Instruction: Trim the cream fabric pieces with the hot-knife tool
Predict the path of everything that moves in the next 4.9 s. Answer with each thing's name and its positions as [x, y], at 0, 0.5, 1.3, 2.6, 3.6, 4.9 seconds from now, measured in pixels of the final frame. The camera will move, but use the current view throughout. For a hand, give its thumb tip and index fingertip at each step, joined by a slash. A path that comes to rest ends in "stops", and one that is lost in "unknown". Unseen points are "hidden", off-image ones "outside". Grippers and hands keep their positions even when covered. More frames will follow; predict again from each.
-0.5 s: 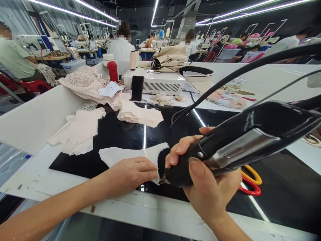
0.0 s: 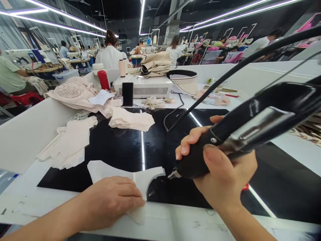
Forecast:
black hot-knife tool: [241, 131] [208, 127] [204, 129] [212, 127] [217, 132] [201, 128]
cream fabric piece: [128, 179] [121, 181] [119, 178] [119, 178] [119, 179] [131, 188]
left hand: [133, 197]/[146, 205] [159, 172]/[157, 177] [157, 166]/[152, 178] [163, 168]/[157, 177] [163, 169]/[158, 176] [145, 172]/[150, 180]
right hand: [198, 142]/[210, 123] [183, 134]/[191, 126] [172, 134]/[186, 131] [179, 133]/[189, 131] [188, 141]/[195, 132] [171, 135]/[182, 120]

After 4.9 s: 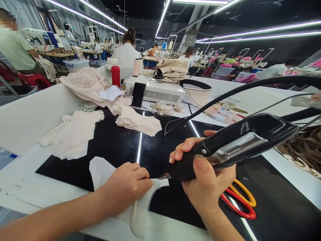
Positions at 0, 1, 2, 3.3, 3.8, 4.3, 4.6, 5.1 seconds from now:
black hot-knife tool: [228, 149] [250, 159] [256, 163] [279, 205] [272, 190] [240, 167] [234, 161] [221, 150]
cream fabric piece: [128, 191] [127, 192] [128, 191] [126, 178] [127, 178] stops
left hand: [145, 178]/[149, 186] [146, 178]/[147, 186] [147, 179]/[148, 184] [144, 206]/[144, 190] outside/[155, 195] outside/[157, 197] outside/[157, 197] outside/[158, 198]
right hand: [191, 149]/[203, 135] [207, 164]/[217, 143] [208, 160]/[222, 143] [210, 190]/[233, 174] [216, 184]/[232, 162] [190, 163]/[204, 150] [187, 161]/[202, 143] [180, 153]/[195, 137]

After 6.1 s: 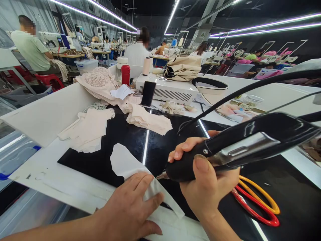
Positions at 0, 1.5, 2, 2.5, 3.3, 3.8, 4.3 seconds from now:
black hot-knife tool: [238, 147] [256, 167] [256, 167] [256, 167] [257, 164] [256, 165] [254, 162]
cream fabric piece: [140, 174] [137, 175] [140, 177] [138, 175] [137, 179] [140, 184] [142, 188]
left hand: [161, 238]/[162, 195] [139, 173]/[142, 170] [143, 174]/[144, 177] [155, 192]/[161, 191] [155, 196]/[160, 192] [156, 200]/[163, 194] [162, 214]/[166, 200]
right hand: [192, 149]/[211, 135] [218, 169]/[227, 149] [210, 166]/[223, 148] [212, 169]/[223, 150] [216, 166]/[229, 147] [210, 163]/[225, 145] [207, 162]/[222, 146]

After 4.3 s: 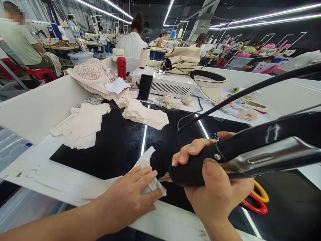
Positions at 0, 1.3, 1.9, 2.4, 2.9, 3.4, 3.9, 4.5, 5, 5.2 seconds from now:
black hot-knife tool: [251, 151] [251, 155] [250, 150] [246, 145] [239, 138] [227, 136] [222, 136] [221, 137] [215, 137] [212, 137]
cream fabric piece: [139, 181] [138, 181] [140, 182] [143, 185] [143, 188] [141, 188] [138, 184] [137, 185] stops
left hand: [158, 204]/[162, 191] [142, 186]/[150, 176] [143, 195]/[155, 179] [149, 200]/[156, 183] [150, 203]/[158, 184] [149, 182]/[146, 173] [136, 158]/[149, 163] [129, 160]/[142, 166] [124, 162]/[139, 166] [123, 163]/[139, 169]
right hand: [203, 153]/[219, 136] [201, 157]/[218, 139] [204, 151]/[218, 134] [197, 146]/[215, 131] [193, 139]/[212, 125] [184, 139]/[199, 126] [181, 141]/[198, 127] [179, 140]/[192, 134] [174, 140]/[186, 134] [174, 140]/[187, 133]

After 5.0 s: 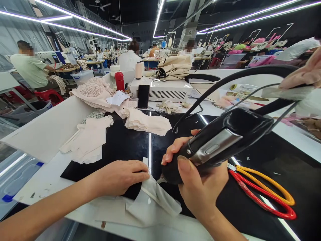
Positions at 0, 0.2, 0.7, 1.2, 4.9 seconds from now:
black hot-knife tool: [217, 145] [214, 145] [206, 139] [193, 134] [308, 128]
cream fabric piece: [145, 201] [146, 201] [145, 201] [146, 201] outside
left hand: [132, 176]/[148, 179] [131, 177]/[148, 182] [131, 179]/[148, 183] [132, 179]/[149, 182] outside
right hand: [177, 151]/[188, 143] [177, 151]/[189, 141] [174, 143]/[185, 135] [163, 138]/[179, 132] unknown

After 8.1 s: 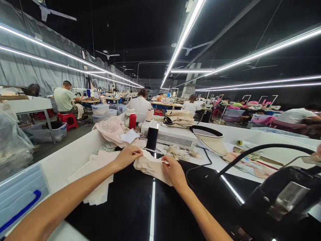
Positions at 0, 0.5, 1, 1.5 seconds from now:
left hand: [142, 154]/[143, 156] [142, 157]/[141, 163] [153, 162]/[152, 156] [150, 165]/[149, 155]
right hand: [158, 159]/[160, 154] [161, 167]/[161, 163] [153, 171]/[154, 167] [163, 171]/[151, 163]

